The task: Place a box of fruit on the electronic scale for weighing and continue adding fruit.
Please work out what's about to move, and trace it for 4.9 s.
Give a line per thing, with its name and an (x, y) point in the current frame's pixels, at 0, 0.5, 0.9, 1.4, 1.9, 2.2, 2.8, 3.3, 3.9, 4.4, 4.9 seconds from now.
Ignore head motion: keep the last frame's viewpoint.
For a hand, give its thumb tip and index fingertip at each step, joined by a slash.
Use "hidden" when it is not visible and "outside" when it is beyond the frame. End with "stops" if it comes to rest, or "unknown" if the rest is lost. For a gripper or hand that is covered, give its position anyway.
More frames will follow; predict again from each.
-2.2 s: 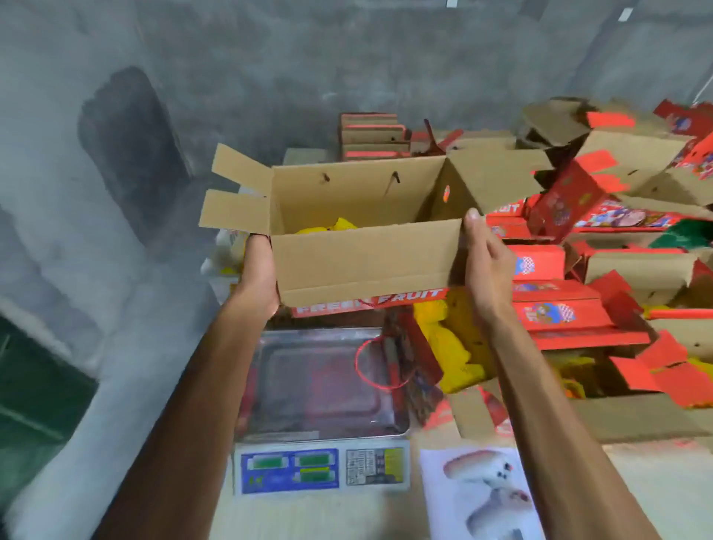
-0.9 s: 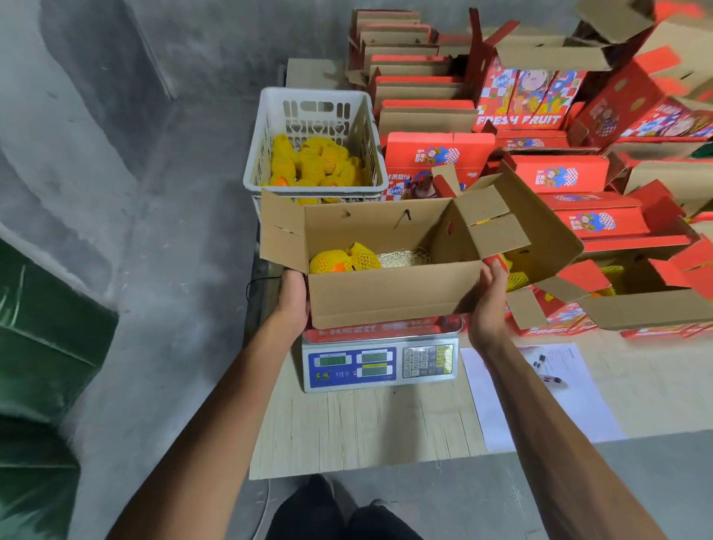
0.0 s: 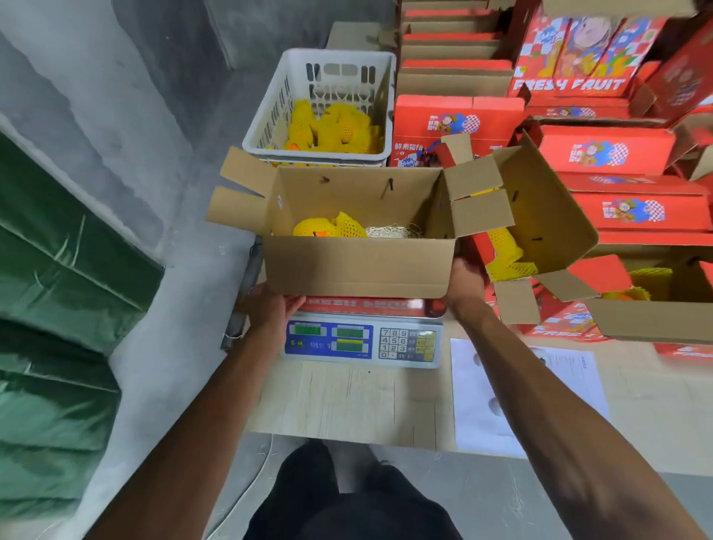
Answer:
right hand: (428, 285)/(433, 279) (479, 239)/(474, 251) (459, 253)/(462, 255) (505, 219)/(485, 225) (461, 275)/(472, 256) (456, 318)/(442, 313) (444, 348)/(419, 344) (449, 310)/(439, 293) (482, 307)/(455, 308) (476, 182)/(485, 167) (396, 134)/(399, 127)

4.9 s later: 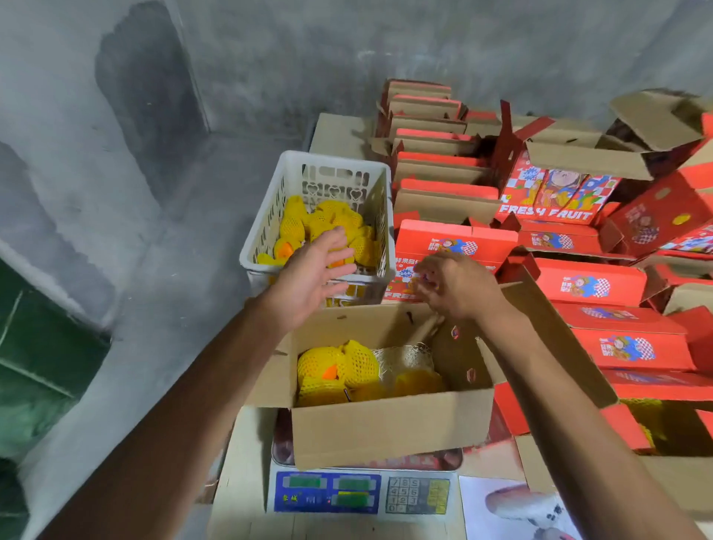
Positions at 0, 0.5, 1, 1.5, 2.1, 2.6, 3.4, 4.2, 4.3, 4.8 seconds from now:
fruit in yellow foam net: hidden (315, 250) (317, 262) (319, 267) (327, 206) (365, 357) (358, 367) stops
fruit in yellow foam net: hidden (337, 246) (337, 256) (337, 255) (361, 189) (408, 302) (402, 354) (397, 365) stops
left hand: (342, 232)/(351, 241) (326, 255)/(317, 248) (323, 272)/(322, 246) (323, 272)/(324, 250) (341, 206)/(335, 200) (380, 371)/(390, 339) (372, 363)/(360, 341) (382, 376)/(375, 363) (384, 375)/(377, 365) (397, 417)/(395, 398)
right hand: (417, 283)/(416, 271) (349, 262)/(349, 242) (327, 269)/(338, 241) (325, 266)/(340, 244) (347, 186)/(344, 188) (411, 311)/(396, 293) (400, 382)/(400, 330) (399, 358)/(398, 357) (398, 359)/(397, 361) (388, 363)/(385, 366)

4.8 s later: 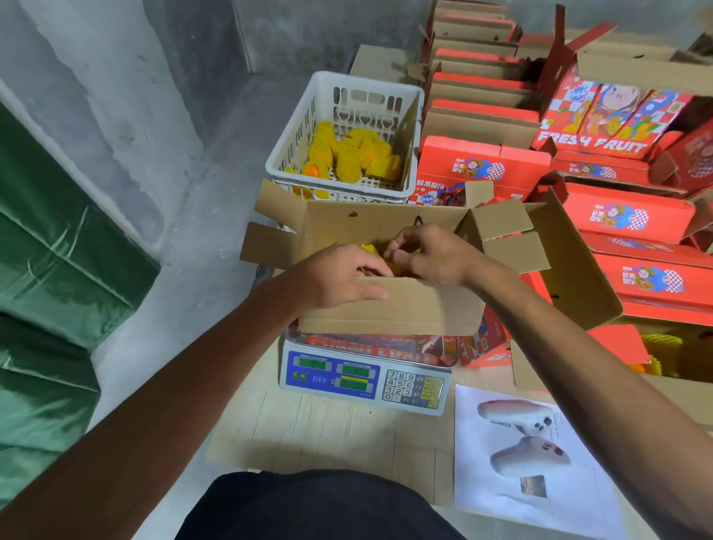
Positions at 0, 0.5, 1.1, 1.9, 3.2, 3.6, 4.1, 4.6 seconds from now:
fruit in yellow foam net: (314, 170) (314, 170) (314, 170) (314, 170) (314, 170) (316, 164) (327, 146) (326, 119)
fruit in yellow foam net: hidden hidden hidden hidden (343, 215) (344, 216) (355, 154) (374, 107)
fruit in yellow foam net: (376, 210) (376, 210) (376, 210) (376, 210) (376, 210) (380, 216) (368, 174) (395, 149)
left hand: (392, 293)/(394, 282) (368, 285)/(377, 276) (369, 233)/(371, 238) (357, 147)/(355, 147) (323, 198)/(318, 186) (332, 200)/(323, 181) (348, 144)/(333, 134) (354, 91)/(345, 92)
right hand: (392, 254)/(389, 258) (380, 257)/(381, 262) (376, 222)/(374, 230) (365, 149)/(363, 151) (336, 214)/(349, 211) (339, 218)/(347, 212) (342, 151)/(360, 151) (356, 107)/(378, 101)

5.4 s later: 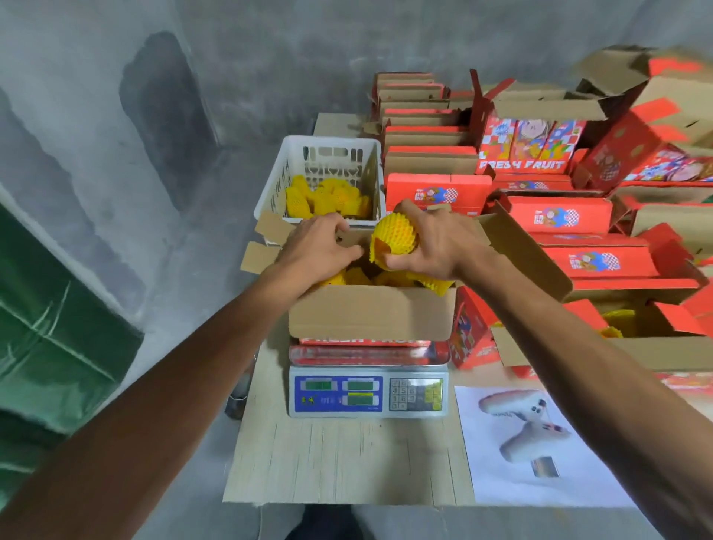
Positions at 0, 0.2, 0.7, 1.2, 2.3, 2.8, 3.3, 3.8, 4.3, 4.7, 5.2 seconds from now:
fruit in yellow foam net: (393, 239) (389, 240) (367, 261) (341, 223) (317, 272) stops
fruit in yellow foam net: (437, 283) (433, 284) (414, 303) (418, 291) (382, 259) (373, 260) stops
left hand: (362, 247)/(347, 228) (359, 256)/(354, 245) (345, 246)/(351, 258) (364, 245)/(339, 212) (403, 293)/(384, 250) (364, 260)/(350, 240) (351, 264)/(337, 248) (352, 261)/(343, 248) (340, 200)/(335, 192) (304, 188)/(301, 187) (299, 215)/(298, 211)
right hand: (384, 256)/(402, 215) (380, 261)/(398, 215) (356, 294)/(371, 242) (384, 250)/(406, 225) (385, 214)/(391, 250) (414, 222)/(411, 233) (392, 244)/(400, 241) (390, 257)/(400, 244) (352, 195)/(354, 189) (333, 194)/(332, 191) (299, 223)/(311, 212)

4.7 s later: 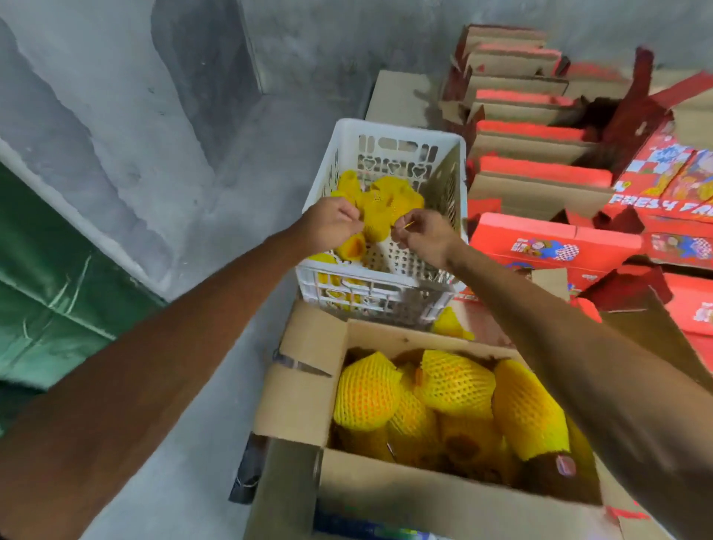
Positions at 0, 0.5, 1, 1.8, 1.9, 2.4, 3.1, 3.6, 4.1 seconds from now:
fruit in yellow foam net: (351, 246) (349, 231) (352, 232) (419, 389) (415, 426) (423, 500) outside stops
left hand: (360, 227)/(355, 222) (345, 239)/(344, 229) (344, 215)/(344, 209) (407, 409)/(413, 297) (404, 429)/(421, 354) (402, 470)/(409, 441) (393, 514)/(397, 471) (415, 521)/(419, 486) (362, 467)/(344, 417)
right hand: (398, 235)/(398, 234) (344, 244)/(359, 226) (353, 211)/(368, 229) (412, 372)/(419, 314) (409, 440)/(408, 352) (466, 453)/(465, 415) (470, 499)/(474, 445) (488, 515)/(499, 452) (577, 477)/(584, 447)

